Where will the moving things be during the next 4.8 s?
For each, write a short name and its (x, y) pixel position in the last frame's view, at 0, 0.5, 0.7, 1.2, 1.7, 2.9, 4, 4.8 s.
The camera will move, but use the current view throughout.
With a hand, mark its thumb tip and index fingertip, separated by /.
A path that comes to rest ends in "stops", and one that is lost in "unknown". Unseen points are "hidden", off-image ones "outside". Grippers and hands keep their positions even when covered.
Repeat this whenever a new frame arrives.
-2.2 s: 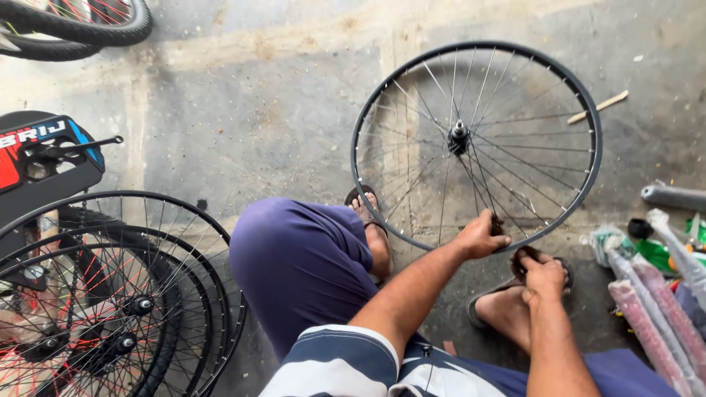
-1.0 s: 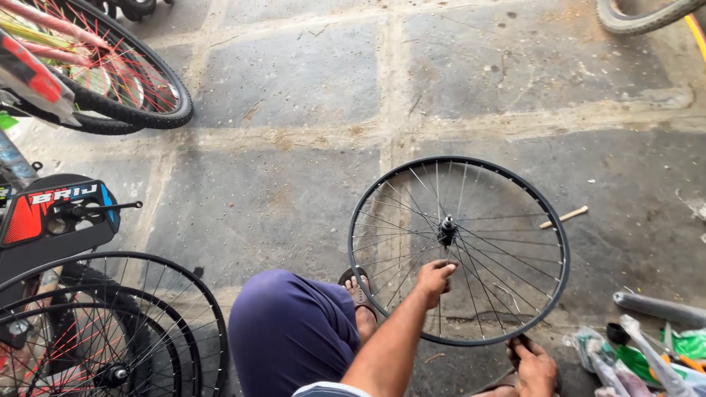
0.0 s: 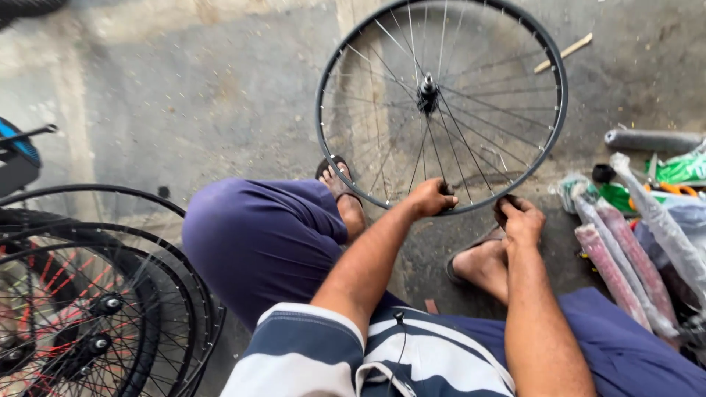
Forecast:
black spoked bicycle wheel: (438, 101) (439, 104) (440, 104) (439, 104) (440, 105) (429, 108) (438, 108) (443, 126)
left hand: (459, 196)/(448, 191) (488, 195)/(479, 193) (488, 195)/(480, 193) (488, 195)/(481, 193) (489, 194)/(478, 192) (473, 199)/(482, 187) (493, 202)/(505, 189) (498, 202)/(510, 190)
right hand: (501, 197)/(503, 193) (488, 220)/(495, 215) (490, 218)/(500, 217) (490, 213)/(498, 213) (492, 213)/(503, 210) (474, 207)/(482, 201) (492, 211)/(497, 207) (500, 212)/(506, 208)

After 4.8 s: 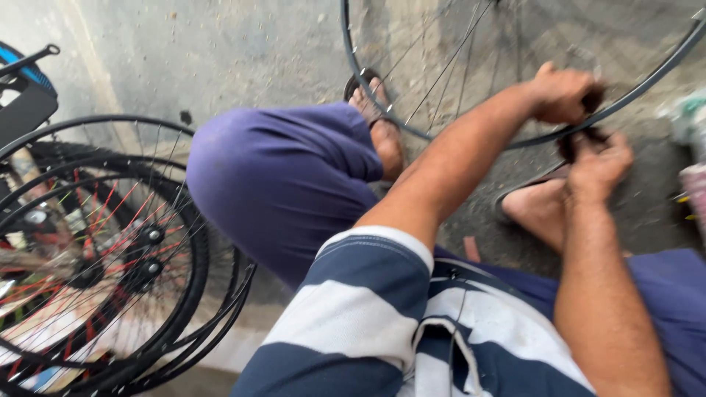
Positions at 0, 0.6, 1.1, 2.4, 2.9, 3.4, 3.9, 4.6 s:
black spoked bicycle wheel: (518, 11) outside outside outside outside outside outside outside
left hand: (579, 120)/(600, 104) (579, 115)/(595, 101) (577, 113)/(590, 102) (554, 115)/(547, 108) (567, 114)/(559, 108) (568, 115)/(559, 110) (562, 119)/(547, 103) (530, 106)/(518, 94)
right hand: (578, 132)/(588, 127) (576, 130)/(584, 124) (573, 128)/(581, 122) (556, 148)/(560, 140) (569, 139)/(577, 131) (564, 139)/(575, 135) (557, 138)/(572, 134) (531, 125)/(554, 112)

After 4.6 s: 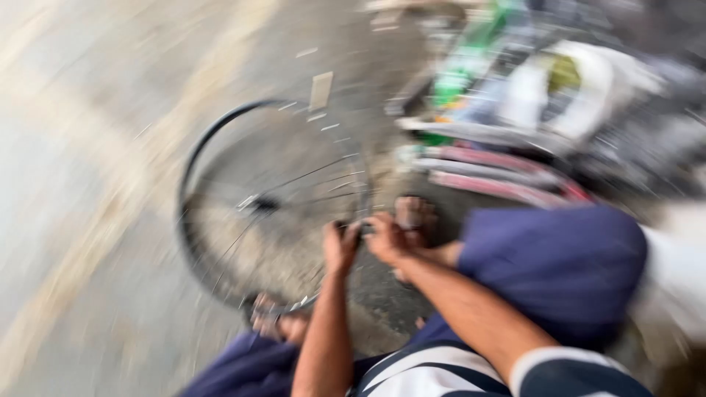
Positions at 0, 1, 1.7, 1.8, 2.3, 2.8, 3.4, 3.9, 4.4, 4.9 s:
black spoked bicycle wheel: (272, 206) (305, 221) (344, 220) (334, 229) (353, 209) hidden hidden hidden hidden hidden
left hand: (354, 225)/(344, 224) (332, 229)/(324, 220) (336, 206)/(324, 216) (312, 190)/(297, 193) (411, 88)/(407, 74) outside outside outside outside outside
right hand: (364, 232)/(365, 216) (672, 359)/(635, 313) outside outside outside outside outside outside outside outside

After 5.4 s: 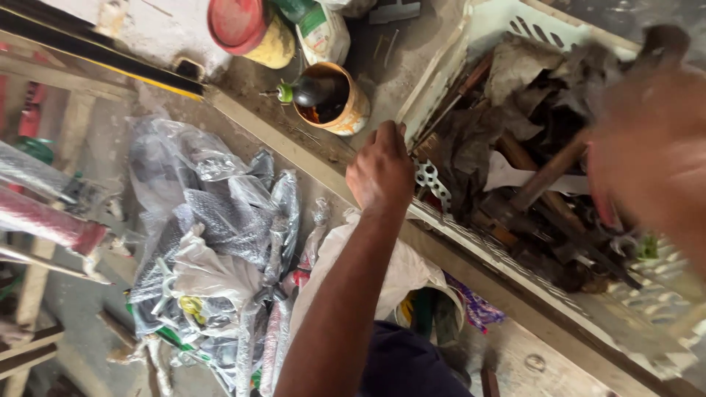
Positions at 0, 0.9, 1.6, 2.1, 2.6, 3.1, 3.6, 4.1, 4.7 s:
white plastic tool crate: (563, 187) (555, 176) (586, 179) (575, 181) (583, 178) (565, 177) (572, 176) (584, 185) (578, 185)
dark brown rag: (590, 94) (590, 94) (661, 64) (598, 106) (522, 157) (504, 142) (504, 142) hidden hidden
dirty beige rag: (521, 72) (521, 72) (521, 72) (521, 72) (521, 72) (521, 72) (521, 72) (506, 173) (560, 188)
wooden-handled hammer: (543, 182) (544, 204) (556, 189) (556, 189) (532, 183) (509, 177) (517, 179) hidden hidden
large dark metal shears: (533, 169) (642, 156) (642, 156) (609, 182) (572, 210) (531, 242) (565, 249) stops
red-handled pliers: (601, 193) (623, 178) (623, 178) (623, 178) (623, 178) (623, 178) (623, 178) (623, 178) hidden
left hand: (401, 125)/(394, 137) (397, 129)/(390, 135) (389, 128)/(386, 132) (388, 134)/(386, 136) (396, 123)/(392, 132) (388, 125)/(386, 133) (388, 129)/(385, 136) (396, 126)/(390, 135) (388, 131)/(387, 139)
right hand: (590, 161)/(584, 129) (517, 189)/(484, 188) outside (584, 137)/(641, 116) (516, 202)/(545, 166) (517, 244)/(504, 208) (528, 124)/(556, 57) (519, 213)/(526, 177) (577, 256)/(589, 206)

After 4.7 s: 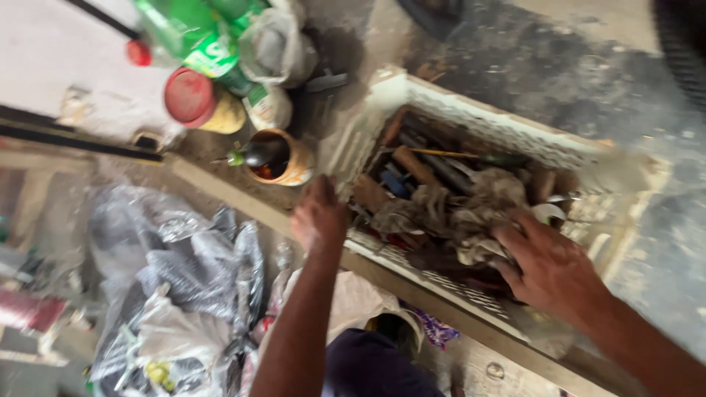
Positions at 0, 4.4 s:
dirty beige rag: (463, 215) (443, 132)
left hand: (330, 182)/(330, 187) (505, 234)/(499, 220)

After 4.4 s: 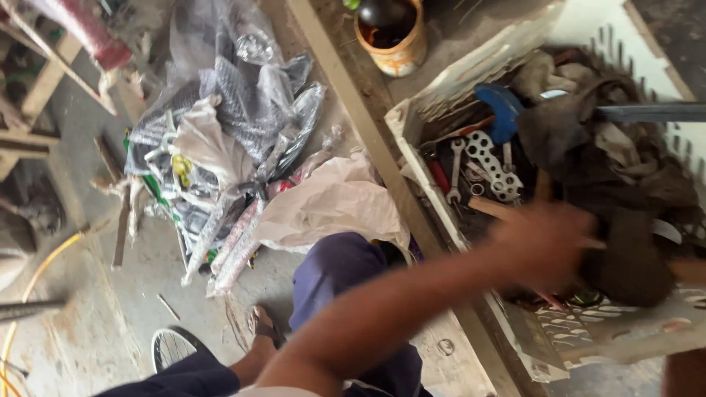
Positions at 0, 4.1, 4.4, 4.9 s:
small metal spoke key: hidden (124, 387) outside outside
left hand: (561, 252)/(564, 236) outside/(129, 366) outside outside

